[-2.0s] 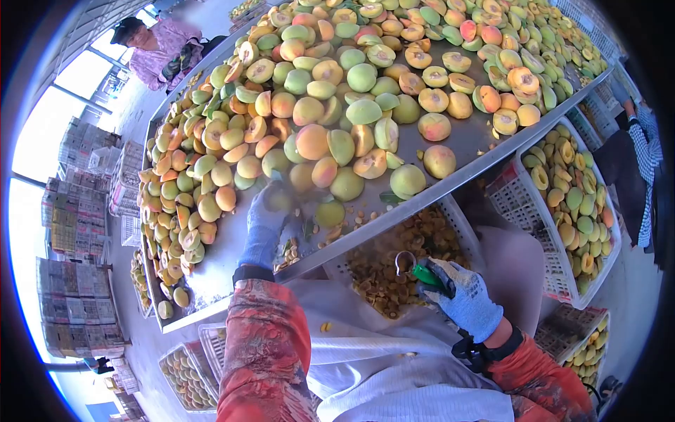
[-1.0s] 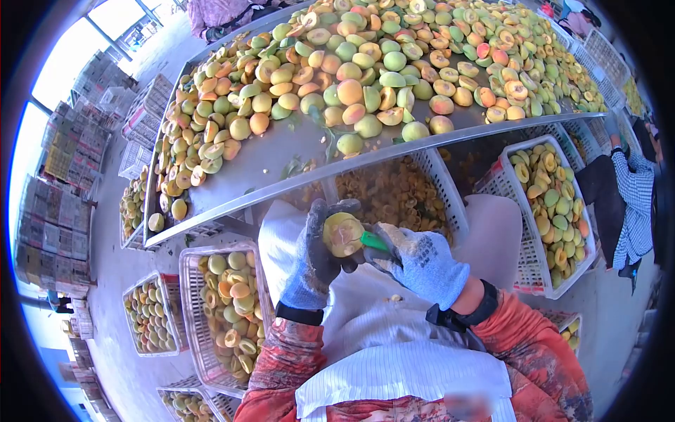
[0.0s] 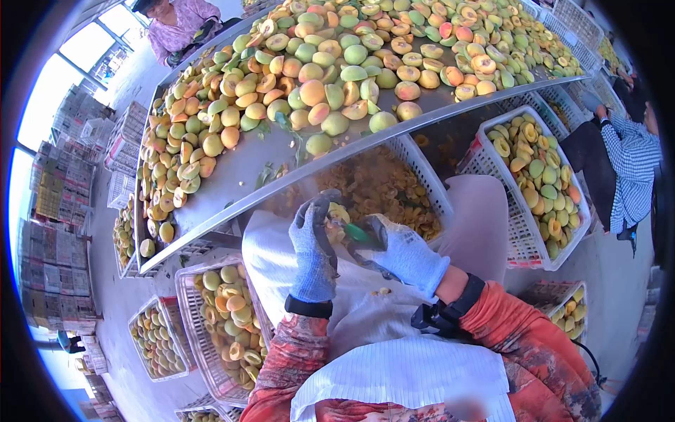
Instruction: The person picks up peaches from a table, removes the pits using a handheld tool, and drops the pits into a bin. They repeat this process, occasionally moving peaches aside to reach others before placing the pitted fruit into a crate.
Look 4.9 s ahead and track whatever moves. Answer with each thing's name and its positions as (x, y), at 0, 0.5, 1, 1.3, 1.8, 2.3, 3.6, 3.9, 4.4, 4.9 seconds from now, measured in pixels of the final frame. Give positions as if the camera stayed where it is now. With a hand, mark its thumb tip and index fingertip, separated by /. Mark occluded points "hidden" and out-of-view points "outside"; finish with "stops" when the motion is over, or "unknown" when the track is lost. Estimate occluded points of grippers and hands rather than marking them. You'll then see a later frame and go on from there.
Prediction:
green-handled pitting tool: (355, 232) (361, 245) (364, 250) (362, 237) (388, 217) (396, 208) (391, 204) (400, 189) (394, 169) (384, 186)
small yellow-green peach half: (336, 219) (352, 217) (357, 224) (349, 202) hidden hidden hidden hidden hidden hidden
green peach half: (320, 146) (320, 146) (320, 146) (320, 146) (320, 146) (302, 140) hidden hidden hidden hidden
orange peach half: (319, 114) (319, 114) (319, 114) (319, 114) (319, 114) (319, 114) (319, 114) (319, 114) (319, 114) (283, 156)
yellow-orange peach half: (312, 93) (312, 93) (312, 93) (312, 93) (312, 93) (312, 93) (312, 93) (312, 93) (308, 122) (305, 155)
green leafy sprig: (297, 148) (297, 148) (297, 148) (297, 148) (297, 148) hidden (303, 137) (295, 148) (348, 158) (348, 158)
left hand: (319, 204)/(328, 195) (339, 203)/(346, 195) (350, 203)/(357, 197) (332, 177)/(344, 171) (225, 205)/(223, 195) (306, 138)/(303, 130) (300, 144)/(280, 124) (292, 150)/(296, 145) (321, 85)/(319, 70) (294, 160)/(289, 139)
right hand: (359, 247)/(356, 242) (374, 274)/(374, 247) (372, 273)/(377, 252) (370, 264)/(361, 247) (393, 232)/(398, 210) (397, 224)/(402, 206) (388, 220)/(394, 196) (397, 206)/(403, 183) (390, 186)/(395, 164) (380, 202)/(387, 179)

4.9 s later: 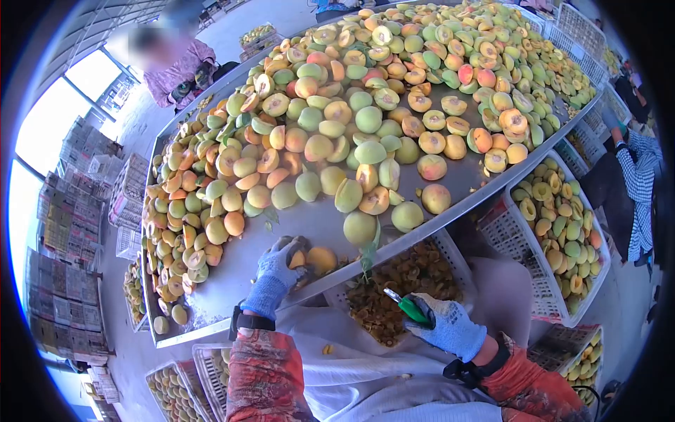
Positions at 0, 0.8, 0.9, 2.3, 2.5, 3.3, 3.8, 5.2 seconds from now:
green-handled pitting tool: (411, 308) (363, 352) (364, 353) (383, 386) (422, 323) (398, 332) (357, 354) (361, 385)
orange peach half: (296, 258) (338, 352) (340, 354) (300, 348) (246, 392) hidden hidden hidden
yellow-orange peach half: (310, 209) (310, 209) (310, 209) (310, 209) (310, 209) (272, 305) (333, 341) (343, 353)
reddish peach pit: hidden (340, 348) (342, 351) (355, 369) (419, 309) hidden hidden hidden
left hand: (309, 266)/(302, 239) (312, 341)/(338, 327) (317, 345)/(342, 331) (275, 337)/(293, 326) (233, 373)/(230, 366) (280, 308)/(273, 279) (299, 341)/(319, 326) (337, 347)/(348, 336)
right hand: (407, 327)/(414, 299) (385, 362)/(370, 337) (388, 361)/(371, 337) (387, 410)/(372, 391) (427, 338)/(433, 319) (396, 353)/(398, 325) (388, 361)/(365, 338) (366, 410)/(358, 388)

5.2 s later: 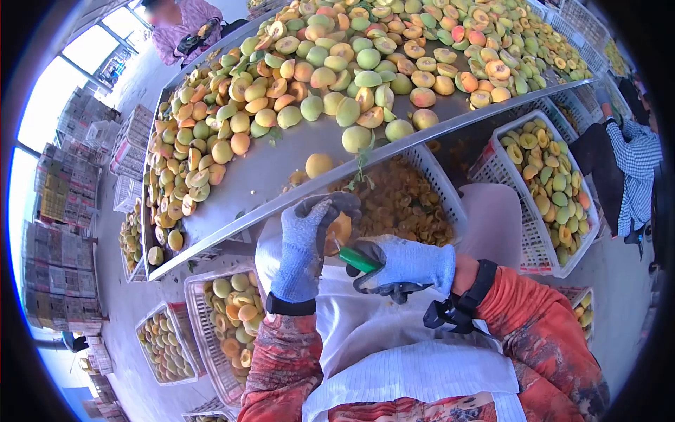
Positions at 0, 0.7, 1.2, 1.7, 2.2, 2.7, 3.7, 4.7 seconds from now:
green-handled pitting tool: (355, 258) (395, 220) (367, 249) (415, 204) (390, 213) (349, 251) (391, 267) (409, 226)
yellow-orange peach half: (337, 232) (361, 221) (309, 238) hidden hidden hidden hidden hidden
yellow-orange peach half: (319, 166) (319, 166) (319, 166) (322, 164) (282, 183) (323, 242) (358, 220) (244, 276)
left hand: (333, 202)/(344, 198) (350, 201)/(364, 191) (310, 228)/(302, 211) (307, 166)/(292, 156) (269, 165)/(291, 157) (308, 229)/(321, 208) (363, 210)/(350, 183) (238, 262)/(238, 252)
right hand: (361, 288)/(352, 268) (397, 238)/(403, 208) (375, 263)/(375, 237) (412, 218)/(419, 195) (392, 229)/(395, 199) (354, 275)/(361, 236) (394, 243)/(374, 278) (409, 236)/(420, 231)

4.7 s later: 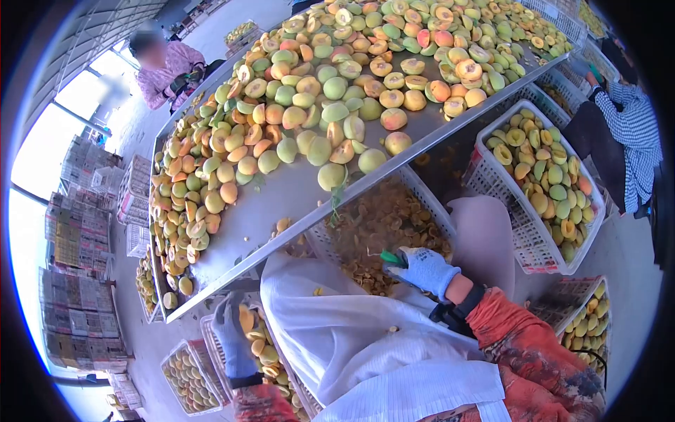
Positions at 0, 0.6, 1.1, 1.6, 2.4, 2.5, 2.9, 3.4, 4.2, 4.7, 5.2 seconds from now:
green-handled pitting tool: (389, 257) (390, 249) (314, 283) (339, 298) (361, 270) (360, 268) (347, 293) (343, 293) (347, 296) (326, 313) (344, 299)
large green-yellow peach half: (332, 176) (332, 172) (295, 272) (306, 300) (343, 291) (344, 290) (325, 282) (322, 287) (326, 279) (306, 278) (327, 274)
peach pit with yellow flesh: hidden hidden (305, 269) (320, 285) (329, 279) (329, 279) (333, 276) (332, 281) (331, 274) hidden hidden
left hand: (237, 307)/(237, 298) (341, 175)/(324, 159) (266, 256)/(284, 238) (280, 292)/(289, 269) (344, 292)/(348, 264) (340, 289)/(345, 264) (303, 273)/(321, 255) (295, 279)/(317, 259) (303, 271)/(306, 255) (281, 270)/(288, 254) (309, 262)/(313, 252)
right hand: (389, 269)/(402, 260) (392, 260)/(401, 252) (320, 303)/(331, 278) (342, 320)/(349, 299) (357, 288)/(363, 264) (358, 289)/(365, 264) (358, 310)/(361, 289) (346, 312)/(361, 293) (359, 317)/(354, 283) (329, 343)/(327, 308) (352, 320)/(355, 292)

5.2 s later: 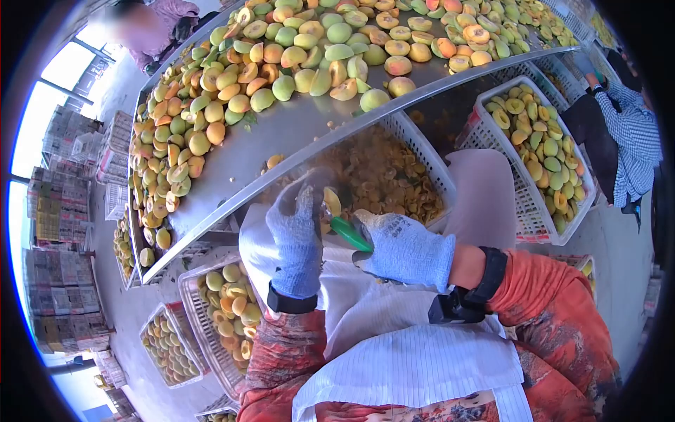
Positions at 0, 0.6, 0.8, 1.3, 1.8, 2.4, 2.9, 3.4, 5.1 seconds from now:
green-handled pitting tool: (348, 232) (365, 234) (392, 203) (389, 193) (375, 153) (332, 236) (336, 264) (335, 240) (401, 192)
large green-yellow peach half: (330, 203) (301, 193) (221, 262) hidden hidden hidden hidden hidden hidden
green-yellow peach half: (321, 82) (321, 82) (321, 82) (321, 82) (346, 161) (300, 240) (315, 253) (313, 221) (320, 214)
peach pit with yellow flesh: hidden (317, 227) (330, 191) hidden hidden hidden hidden hidden hidden
left hand: (312, 184)/(315, 176) (281, 164)/(302, 157) (204, 247)/(209, 239) (308, 86)/(296, 85) (348, 181)/(323, 130) (273, 229)/(290, 206) (292, 236)/(297, 219) (288, 212)/(290, 193) (301, 202)/(309, 186)
right hand: (357, 257)/(361, 225) (377, 264)/(369, 250) (401, 217)/(406, 200) (390, 203)/(398, 192) (368, 150)/(363, 162) (358, 248)/(341, 212) (357, 281)/(348, 249) (336, 266)/(345, 240) (404, 208)/(410, 186)

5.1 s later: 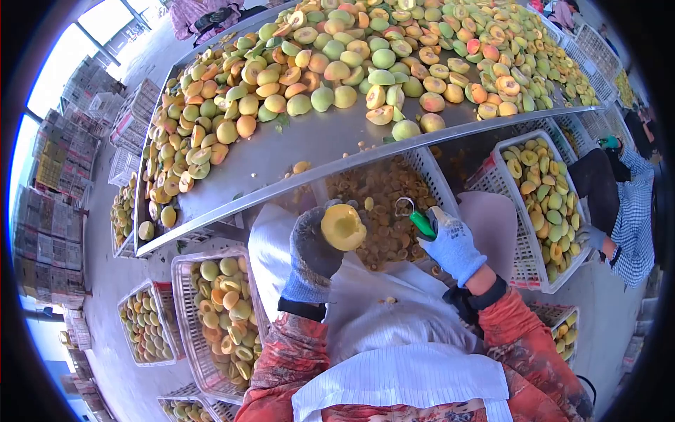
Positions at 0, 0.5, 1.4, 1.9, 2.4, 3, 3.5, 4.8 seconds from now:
green-handled pitting tool: (420, 220) (359, 252) (404, 217) (391, 194) (350, 219) (359, 260) (359, 232) (363, 248)
green-yellow peach half: (298, 104) (298, 104) (298, 104) (283, 150) (326, 209) (330, 233) (343, 201) (357, 213)
left hand: (329, 212)/(338, 199) (323, 210)/(332, 195) (297, 106)/(284, 87) (281, 139)/(276, 133) (326, 209)/(316, 180) (337, 230)/(329, 196) (328, 185)/(319, 172) (341, 186)/(348, 181)
right hand: (419, 235)/(428, 217) (364, 267)/(357, 240) (403, 232)/(406, 207) (393, 210)/(394, 182) (361, 246)/(362, 202) (357, 284)/(365, 245) (373, 256)/(368, 211) (354, 279)/(352, 248)

